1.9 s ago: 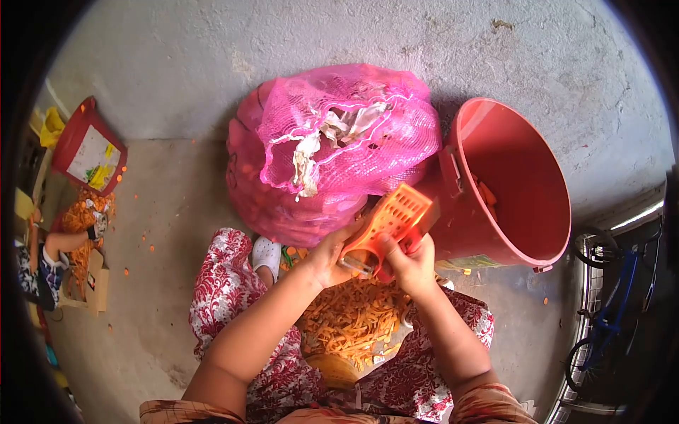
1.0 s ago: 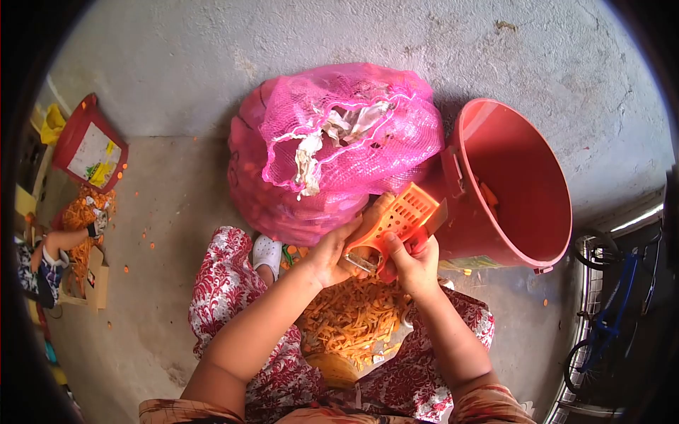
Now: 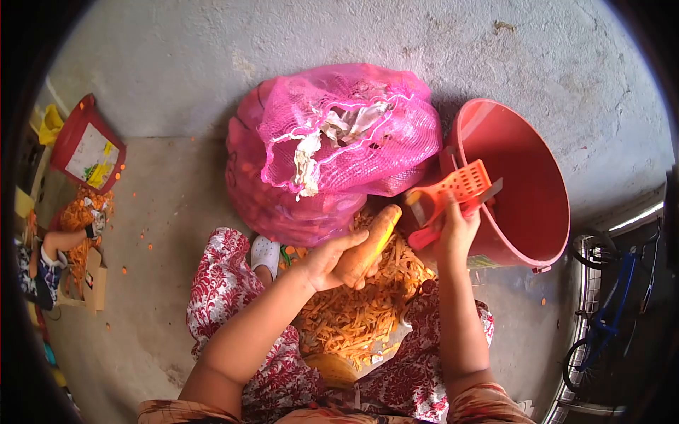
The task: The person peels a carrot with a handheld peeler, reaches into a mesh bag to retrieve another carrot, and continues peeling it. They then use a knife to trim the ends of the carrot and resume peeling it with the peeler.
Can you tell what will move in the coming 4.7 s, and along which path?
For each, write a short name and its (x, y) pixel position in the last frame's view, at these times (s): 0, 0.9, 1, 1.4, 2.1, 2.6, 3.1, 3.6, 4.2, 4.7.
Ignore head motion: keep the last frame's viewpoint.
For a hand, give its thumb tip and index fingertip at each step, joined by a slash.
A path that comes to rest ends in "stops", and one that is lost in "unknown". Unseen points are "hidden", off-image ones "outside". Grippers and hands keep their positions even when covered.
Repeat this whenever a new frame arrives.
carrot: (369, 244) (363, 244) (359, 240) (362, 248) (362, 229) (368, 255) (363, 228) (358, 226) (355, 234) (360, 230)
orange peeler with grater handle: (448, 191) (442, 189) (409, 205) (400, 216) (379, 232) (434, 201) (384, 231) (388, 229) (421, 208) (380, 233)
red-handled knife: (462, 209) (457, 208) (432, 221) (423, 229) (405, 244) (456, 218) (408, 243) (414, 242) (440, 225) (403, 244)
left hand: (362, 228)/(381, 245) (356, 225)/(378, 239) (352, 219)/(376, 232) (358, 224)/(380, 241) (354, 216)/(381, 220) (361, 232)/(383, 243) (358, 216)/(377, 225) (350, 213)/(373, 219) (351, 214)/(370, 221) (353, 211)/(382, 220)
right hand: (449, 193)/(451, 193) (441, 192)/(441, 191) (408, 214)/(406, 211) (398, 222)/(401, 212) (374, 243)/(374, 234) (425, 208)/(425, 205) (381, 236)/(380, 231) (384, 238)/(381, 235) (417, 212)/(416, 216) (374, 242)/(373, 236)

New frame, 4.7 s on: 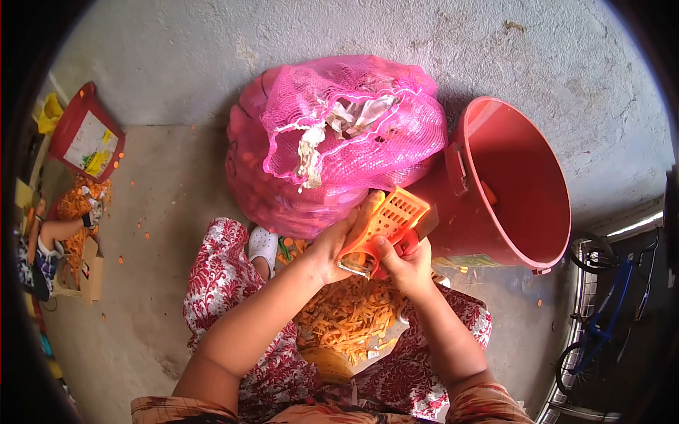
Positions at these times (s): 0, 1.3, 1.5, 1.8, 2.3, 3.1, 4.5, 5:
carrot: (364, 225) (361, 236) (365, 243) (357, 238) (358, 232) (376, 252) (323, 211) (321, 304)
orange peeler with grater handle: (385, 228) (414, 194) (452, 181) (433, 189) (437, 190) (435, 190) (410, 188) (444, 204)
red-handled knife: (408, 241) (434, 208) (464, 199) (452, 204) (456, 205) (454, 204) (425, 208) (464, 218)
left hand: (358, 205)/(387, 216) (357, 212)/(379, 231) (359, 219)/(379, 240) (358, 219)/(372, 237) (358, 214)/(378, 227) (369, 230)/(388, 247) (356, 206)/(356, 224) (323, 251)/(318, 255)
right hand: (380, 237)/(379, 231) (412, 198)/(417, 199) (451, 183)/(453, 186) (430, 194)/(434, 193) (434, 194)/(436, 194) (431, 196)/(437, 189) (405, 195)/(414, 190) (441, 208)/(448, 207)

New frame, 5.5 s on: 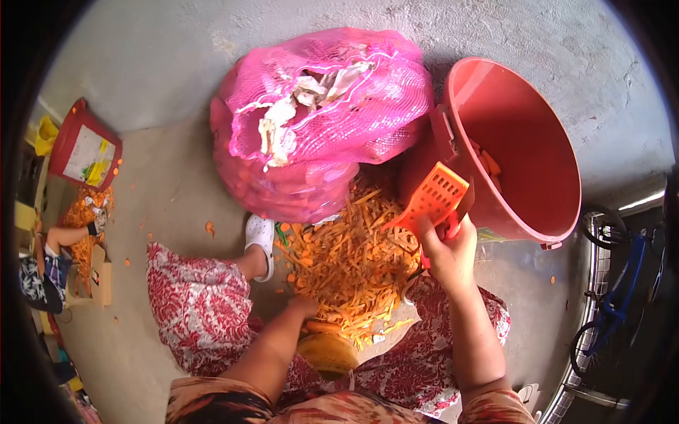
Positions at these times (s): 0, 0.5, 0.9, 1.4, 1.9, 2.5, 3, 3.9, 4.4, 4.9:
carrot: (323, 326) (329, 329) (333, 319) (355, 225) (351, 220) (343, 226) (343, 218) (342, 215) (343, 221) (340, 224)
orange peeler with grater handle: (430, 202) (407, 212) (405, 211) (426, 182) (408, 184) (392, 174) (391, 182) (471, 155) (379, 191) (375, 196)
red-handled knife: (452, 225) (426, 223) (424, 220) (444, 202) (428, 210) (416, 190) (412, 205) (486, 178) (402, 215) (396, 221)
left hand: (309, 311)/(306, 310) (314, 329)/(314, 319) (336, 322)/(328, 321) (353, 221)/(361, 228) (348, 203)/(356, 231) (344, 206)/(354, 228) (341, 205)/(351, 226) (340, 243)/(341, 229) (353, 249)/(356, 206) (343, 255)/(348, 223)
right hand: (423, 219)/(429, 203) (400, 223)/(407, 207) (399, 220)/(406, 206) (419, 196)/(425, 187) (400, 193)/(405, 189) (390, 180)/(392, 182) (382, 190)/(386, 190) (463, 158)/(468, 156) (374, 198)/(380, 192) (371, 205)/(382, 190)

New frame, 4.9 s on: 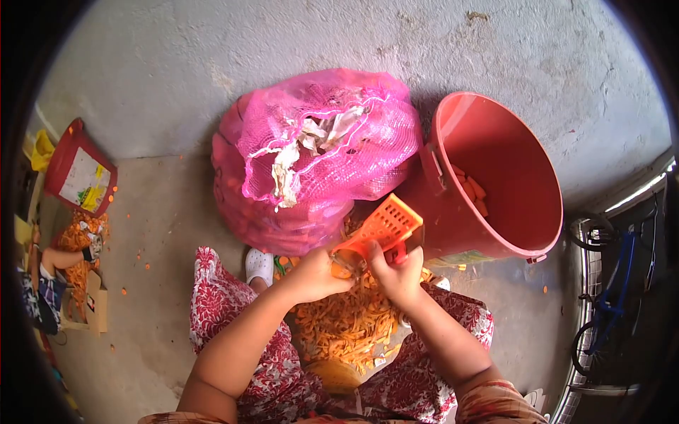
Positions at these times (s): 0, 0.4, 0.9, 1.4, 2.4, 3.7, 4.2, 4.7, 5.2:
carrot: (348, 258) (354, 248) (350, 242) (354, 246) (354, 251) (350, 247) (352, 257) (353, 257) (358, 258)
orange peeler with grater handle: (378, 232) (432, 194) (428, 204) (414, 206) (443, 191) (404, 207) (405, 203) (435, 189) (459, 189)
red-handled knife: (397, 252) (452, 212) (448, 222) (431, 225) (462, 204) (416, 223) (424, 223) (447, 208) (468, 210)
left hand: (352, 284)/(354, 256) (345, 280)/(342, 253) (336, 265)/(331, 235) (335, 267)/(336, 235) (349, 277)/(348, 250) (343, 261)/(337, 237) (341, 243)/(361, 262) (338, 245)/(361, 273) (343, 251)/(368, 276)
right hand: (375, 240)/(383, 227) (430, 198)/(434, 196) (424, 210)/(430, 204) (414, 209)/(421, 201) (441, 191)/(442, 189) (403, 212)/(406, 211) (408, 210)/(412, 204) (435, 193)/(436, 193) (453, 190)/(452, 191)

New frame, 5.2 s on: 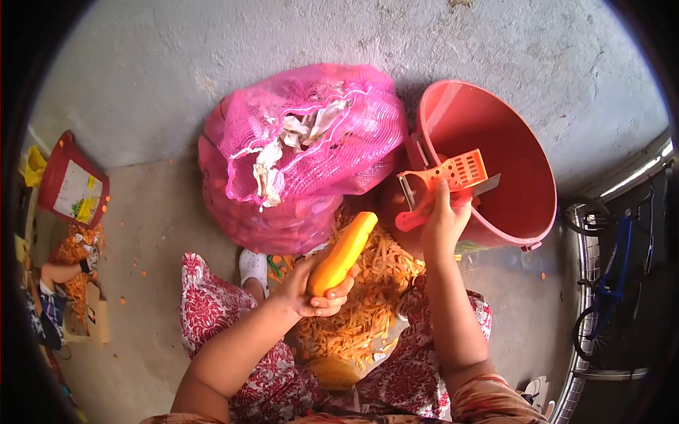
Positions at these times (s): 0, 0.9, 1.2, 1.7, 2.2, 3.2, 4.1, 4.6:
carrot: (343, 254) (346, 263) (349, 265) (349, 265) (345, 259) (338, 228) (345, 241) (338, 258)
orange peeler with grater handle: (445, 178) (446, 178) (416, 208) (409, 211) (398, 212) (375, 216) (390, 194) (359, 222)
red-handled knife: (455, 199) (448, 200) (427, 228) (421, 230) (412, 234) (393, 233) (407, 209) (379, 238)
left hand: (328, 248)/(353, 272) (335, 263)/(354, 289) (342, 268)/(360, 291) (341, 267)/(361, 288) (338, 261)/(357, 281) (326, 223)/(351, 230) (330, 230)/(354, 245) (328, 229)/(354, 242)
right hand: (438, 180)/(438, 181) (440, 183)/(434, 183) (413, 208)/(408, 209) (405, 215)/(401, 214) (395, 218)/(393, 217) (371, 226)/(375, 212) (390, 200)/(395, 193) (360, 226)/(369, 212)

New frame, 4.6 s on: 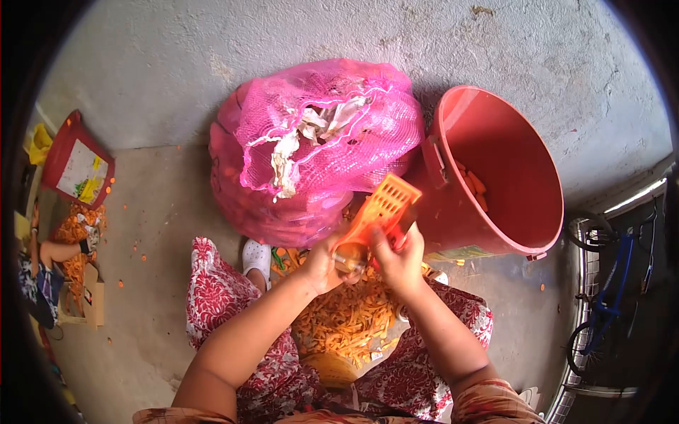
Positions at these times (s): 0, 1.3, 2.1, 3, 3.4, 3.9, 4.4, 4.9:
carrot: (351, 254) (335, 228) (327, 225) (362, 244) (369, 252) (363, 262) (363, 245) (365, 248)
orange peeler with grater handle: (377, 219) (438, 194) (416, 195) (362, 218) (388, 201) (385, 205) (400, 205) (396, 208)
red-handled knife: (395, 236) (448, 212) (428, 211) (374, 282) (395, 217) (395, 221) (419, 215) (415, 218)
left hand: (343, 225)/(368, 239) (343, 234)/(336, 215) (340, 218)/(336, 216) (361, 255)/(360, 230) (376, 294)/(379, 223) (374, 262)/(368, 239) stops
right hand: (377, 224)/(387, 210) (437, 195)/(438, 194) (417, 196)/(419, 199) (361, 240)/(355, 243) (384, 212)/(380, 209) (385, 214)/(396, 215) (405, 204)/(400, 206) (402, 204)/(397, 204)

